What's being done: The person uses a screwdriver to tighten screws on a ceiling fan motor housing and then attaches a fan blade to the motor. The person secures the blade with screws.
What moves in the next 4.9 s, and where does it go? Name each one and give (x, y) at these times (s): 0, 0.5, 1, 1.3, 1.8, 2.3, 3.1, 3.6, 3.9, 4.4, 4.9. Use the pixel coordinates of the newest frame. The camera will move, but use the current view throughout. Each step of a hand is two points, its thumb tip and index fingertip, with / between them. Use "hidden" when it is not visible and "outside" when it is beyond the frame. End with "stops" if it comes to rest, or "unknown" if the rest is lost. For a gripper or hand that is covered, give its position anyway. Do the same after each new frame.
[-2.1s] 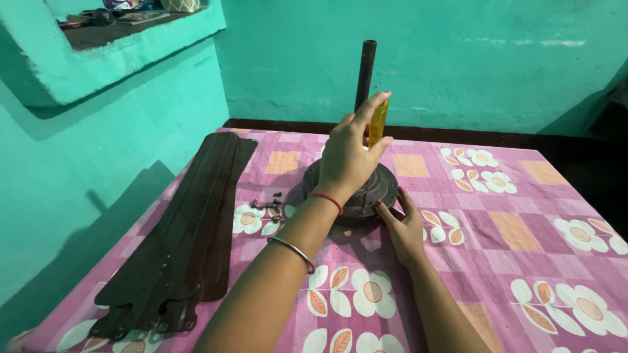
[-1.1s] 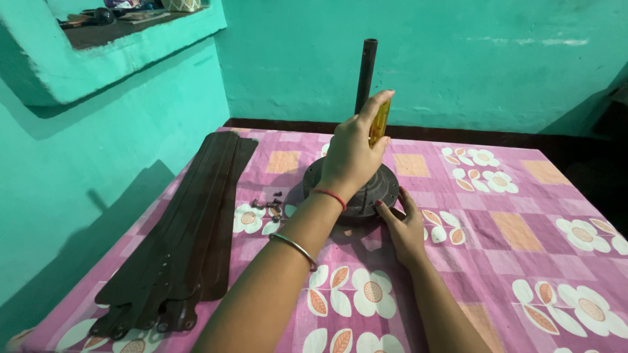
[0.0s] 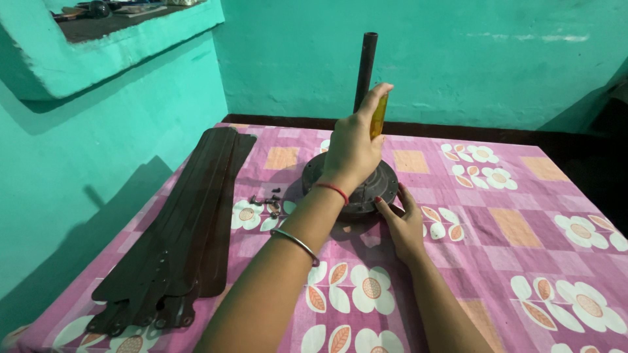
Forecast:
yellow-handled screwdriver: (374, 141) (375, 142) (384, 147) (378, 145) (376, 144) (379, 146) (360, 145) (370, 144) (364, 143) (373, 143) (372, 143)
left hand: (385, 133)/(391, 80) (379, 136)/(388, 83) (389, 144)/(404, 90) (391, 140)/(397, 89) (392, 138)/(393, 86) (395, 136)/(398, 87) (375, 133)/(363, 81) (384, 133)/(380, 82) (376, 134)/(370, 81) (383, 134)/(385, 82) (390, 132)/(385, 84)
right hand: (378, 201)/(397, 182) (379, 201)/(398, 182) (380, 201)/(397, 182) (379, 201)/(398, 181) (380, 201)/(398, 181) (365, 215)/(372, 189) (364, 213)/(367, 203) stops

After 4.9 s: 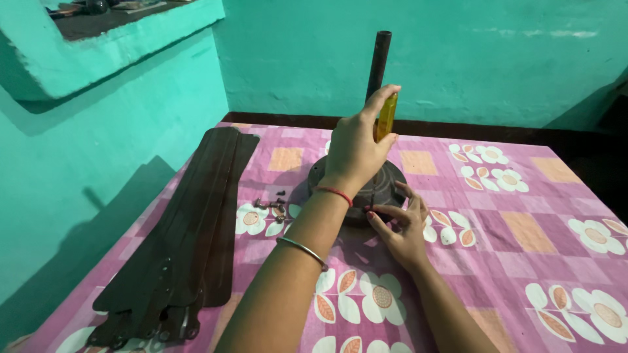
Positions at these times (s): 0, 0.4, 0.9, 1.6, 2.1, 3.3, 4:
yellow-handled screwdriver: (382, 146) (389, 145) (377, 145) (373, 146) (378, 142) (391, 144) (397, 142)
left hand: (400, 135)/(396, 85) (404, 135)/(409, 83) (390, 135)/(386, 87) (386, 137)/(381, 84) (393, 132)/(391, 79) (405, 137)/(413, 83) (411, 145)/(419, 88)

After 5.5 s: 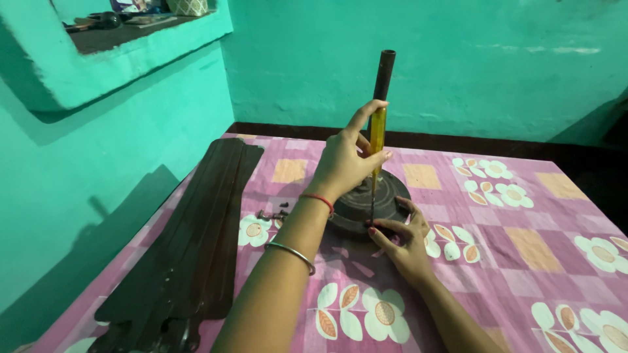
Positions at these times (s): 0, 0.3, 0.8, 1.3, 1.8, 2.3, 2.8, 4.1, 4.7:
yellow-handled screwdriver: (376, 160) (380, 164) (381, 163) (385, 165) (372, 167) (378, 171) (387, 168) (390, 168) (392, 168)
left hand: (390, 156)/(382, 99) (394, 160)/(390, 105) (397, 156)/(395, 102) (397, 160)/(397, 104) (385, 161)/(377, 100) (392, 165)/(387, 106) (402, 157)/(402, 106) (404, 162)/(409, 107) (408, 162)/(412, 108)

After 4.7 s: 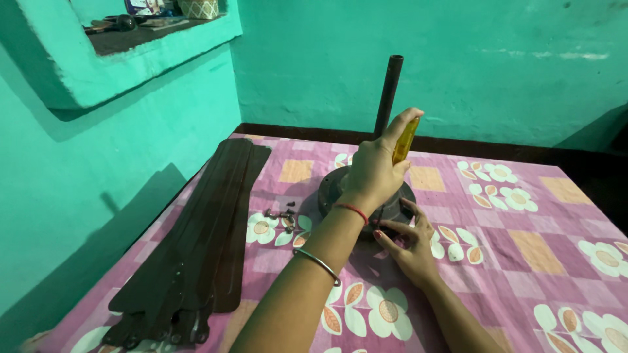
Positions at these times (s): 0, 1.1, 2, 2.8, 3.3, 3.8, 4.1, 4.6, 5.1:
yellow-handled screwdriver: (396, 167) (410, 171) (389, 170) (396, 168) (397, 169) (393, 169) (391, 167) (364, 163) (312, 241)
left hand: (412, 161)/(416, 109) (423, 171)/(435, 118) (399, 164)/(399, 111) (404, 157)/(414, 106) (414, 160)/(415, 113) (412, 156)/(413, 115) (408, 153)/(409, 111) (377, 147)/(348, 107) (308, 206)/(289, 192)
right hand: (377, 239)/(380, 223) (377, 239)/(379, 223) (377, 237)/(378, 222) (375, 233)/(380, 223) (375, 233)/(380, 223) (374, 234)/(379, 223) (374, 234)/(379, 223) (375, 233)/(378, 223) (386, 224)/(393, 210)

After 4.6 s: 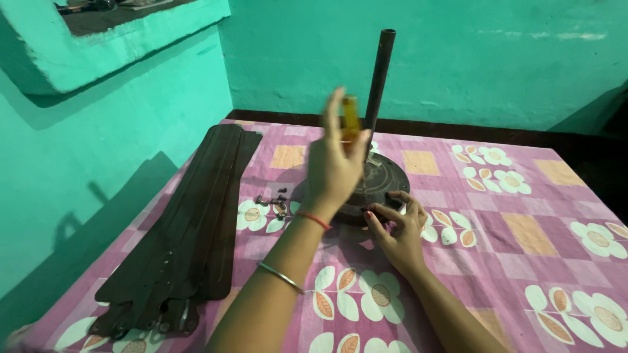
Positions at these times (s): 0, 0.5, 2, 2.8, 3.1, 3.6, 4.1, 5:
yellow-handled screwdriver: (353, 145) (304, 229) (317, 244) stops
left hand: (367, 129)/(336, 86) (299, 193)/(279, 179) (326, 200)/(325, 212) (324, 199)/(321, 213) (318, 193)/(314, 209) (319, 191)/(319, 206) (330, 206)/(326, 218) (319, 194)/(319, 208)
right hand: (367, 219)/(371, 209) (378, 210)/(385, 195) (397, 200)/(404, 199) (381, 211)/(398, 197) (386, 211)/(391, 197) (383, 211)/(401, 195) (398, 202)/(407, 194) (381, 209)/(399, 197)

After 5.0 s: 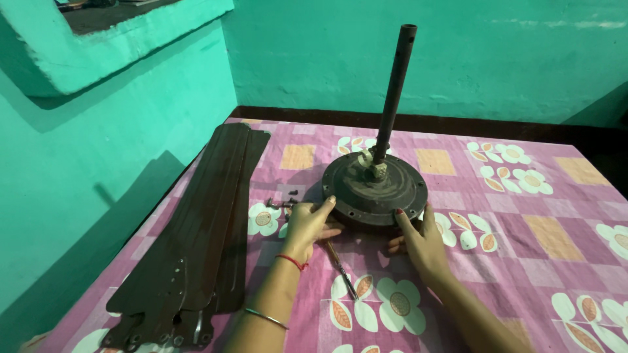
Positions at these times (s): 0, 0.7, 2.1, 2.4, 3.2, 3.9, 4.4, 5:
bunch of small dark screws: (285, 204) (285, 204) (285, 204) (285, 204) (285, 204) (277, 203) (275, 197) (288, 185)
left hand: (333, 198)/(333, 212) (339, 204)/(338, 217) (268, 183)/(267, 188) (266, 189)/(265, 190) (267, 202)/(271, 198) (259, 193)/(262, 186) (263, 186)/(262, 182) (296, 173)/(290, 162)
right hand: (400, 213)/(417, 200) (409, 209)/(418, 199) (363, 229)/(362, 203) (322, 211)/(319, 203) (305, 224)/(291, 213) (296, 205)/(288, 198) (292, 205)/(287, 199) (311, 209)/(308, 205)

